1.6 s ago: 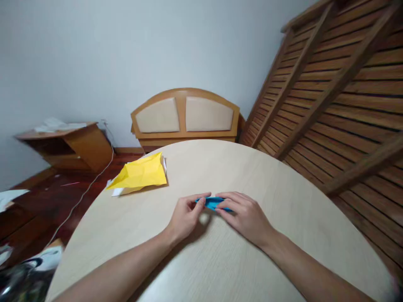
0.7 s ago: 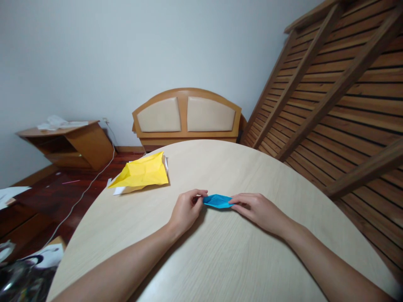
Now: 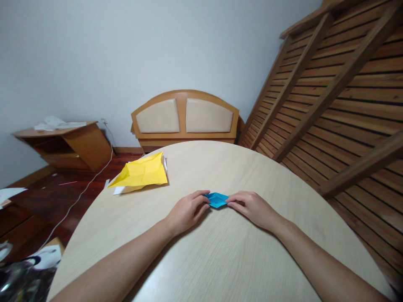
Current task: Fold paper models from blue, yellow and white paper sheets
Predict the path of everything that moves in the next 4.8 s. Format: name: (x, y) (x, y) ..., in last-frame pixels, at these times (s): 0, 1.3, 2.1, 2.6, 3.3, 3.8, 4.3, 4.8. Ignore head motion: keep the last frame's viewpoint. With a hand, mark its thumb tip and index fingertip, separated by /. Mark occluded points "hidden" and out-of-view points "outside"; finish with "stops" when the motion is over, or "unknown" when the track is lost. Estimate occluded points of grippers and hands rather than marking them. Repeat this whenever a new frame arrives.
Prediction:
blue folded paper boat: (218, 200) (217, 201) (257, 164) (265, 164) stops
left hand: (208, 205)/(212, 205) (208, 203)/(213, 199) (202, 201)/(204, 195) (202, 201)/(204, 195) (202, 201)/(204, 195) (164, 182)/(164, 172) (162, 185)/(164, 182) (163, 173)/(169, 166)
right hand: (228, 203)/(223, 203) (227, 207)/(221, 207) (263, 171)/(262, 171) (265, 170)/(269, 166) (225, 194)/(224, 183) (225, 196)/(222, 186) stops

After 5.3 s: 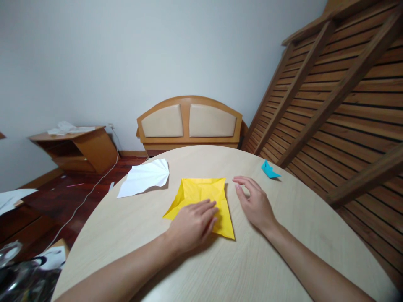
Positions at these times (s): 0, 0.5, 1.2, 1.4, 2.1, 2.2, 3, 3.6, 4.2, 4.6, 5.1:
yellow paper sheet: (203, 201) (216, 210) (217, 219) (218, 217) (216, 206) (214, 204) (215, 199) (215, 194) (214, 192) (216, 191) (215, 185)
left hand: (214, 220)/(220, 213) (214, 226)/(213, 221) (210, 221)/(205, 199) (197, 205)/(192, 189) (211, 201)/(208, 187) (210, 201)/(208, 186) (211, 206)/(209, 188) (208, 200)/(212, 189) (208, 217)/(212, 202) (207, 224)/(213, 202) (203, 207)/(206, 198)
right hand: (237, 185)/(232, 181) (225, 207)/(225, 212) (219, 208)/(220, 192) (216, 207)/(220, 190) (224, 193)/(218, 184) (216, 199)/(210, 188) (224, 197)/(218, 191) (220, 230)/(212, 200) (227, 222)/(218, 199) (237, 209)/(228, 199) (240, 189)/(240, 199)

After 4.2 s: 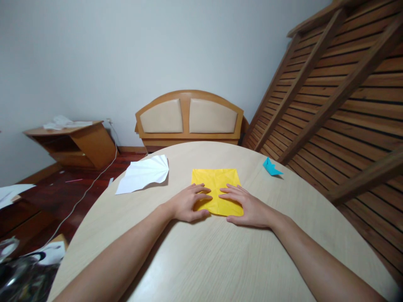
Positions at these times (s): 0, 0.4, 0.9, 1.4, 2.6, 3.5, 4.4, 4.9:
yellow paper sheet: (216, 190) (218, 189) (217, 183) (220, 183) (218, 188) (219, 191) (221, 183) (222, 177)
left hand: (209, 215)/(213, 200) (208, 222)/(213, 199) (204, 205)/(207, 196) (196, 182)/(193, 169) (214, 203)/(215, 188) (215, 206)/(215, 189) (207, 194)/(211, 195) (211, 187)/(208, 178)
right hand: (227, 220)/(219, 197) (238, 207)/(229, 196) (242, 186)/(241, 196) (242, 180)/(240, 183) (215, 201)/(214, 187) (228, 192)/(225, 181) (232, 191)/(224, 189) (232, 182)/(230, 181)

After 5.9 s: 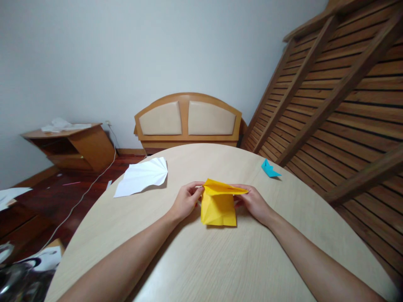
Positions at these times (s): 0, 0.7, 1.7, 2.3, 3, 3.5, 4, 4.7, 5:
yellow paper sheet: (219, 201) (220, 207) (220, 212) (216, 204) (216, 204) (216, 201) (218, 196) (222, 189) (224, 187)
left hand: (207, 188)/(209, 185) (211, 192)/(209, 185) (213, 190)/(212, 193) (210, 195)/(205, 182) (209, 205)/(206, 189) (215, 213)/(217, 196) (208, 194)/(214, 190) (209, 208)/(215, 205) (209, 200)/(211, 191)
right hand: (229, 192)/(224, 190) (224, 192)/(224, 188) (224, 193)/(222, 191) (225, 190)/(223, 185) (213, 219)/(215, 196) (221, 218)/(218, 192) (226, 195)/(226, 177) (229, 203)/(218, 199) (222, 202)/(219, 203)

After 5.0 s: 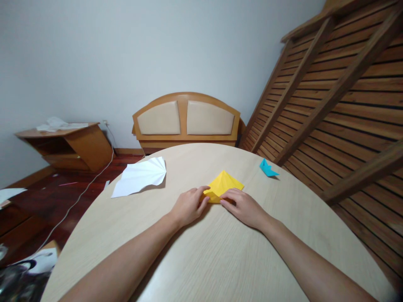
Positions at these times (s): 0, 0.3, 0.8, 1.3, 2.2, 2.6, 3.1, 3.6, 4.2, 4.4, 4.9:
left hand: (208, 199)/(210, 191) (207, 210)/(214, 202) (207, 197)/(209, 198) (201, 196)/(212, 192) (197, 195)/(212, 193) (202, 203)/(217, 195) (200, 191)/(203, 192) (211, 200)/(211, 201) (211, 198)/(208, 199) (209, 197)/(205, 199) (210, 197)/(209, 198)
right hand: (221, 202)/(218, 202) (221, 211)/(213, 196) (221, 201)/(216, 201) (233, 193)/(224, 191) (233, 193)/(226, 194) (230, 194)/(223, 193) (224, 198)/(224, 199) (222, 199)/(220, 201) (225, 196)/(225, 197) stops

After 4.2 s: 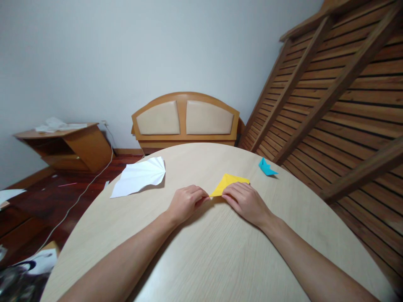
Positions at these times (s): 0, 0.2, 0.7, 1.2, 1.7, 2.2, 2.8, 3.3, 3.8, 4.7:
yellow paper sheet: (227, 184) (228, 184) (225, 183) (229, 188) (218, 188) (216, 193) (214, 196) stops
left hand: (210, 198)/(207, 198) (208, 196)/(204, 198) (209, 197)/(208, 197) (209, 198)/(212, 199) (206, 198)/(211, 196) (203, 193)/(206, 193) (202, 203)/(207, 202) (206, 201)/(207, 198) (204, 200)/(206, 188) (206, 199)/(205, 182)
right hand: (224, 195)/(224, 196) (224, 194)/(225, 196) (224, 194)/(224, 195) (218, 199)/(219, 201) (219, 201)/(216, 202) (227, 197)/(223, 198) (230, 208)/(217, 201) (228, 209)/(218, 201) (228, 219)/(216, 206) (214, 209)/(206, 196)

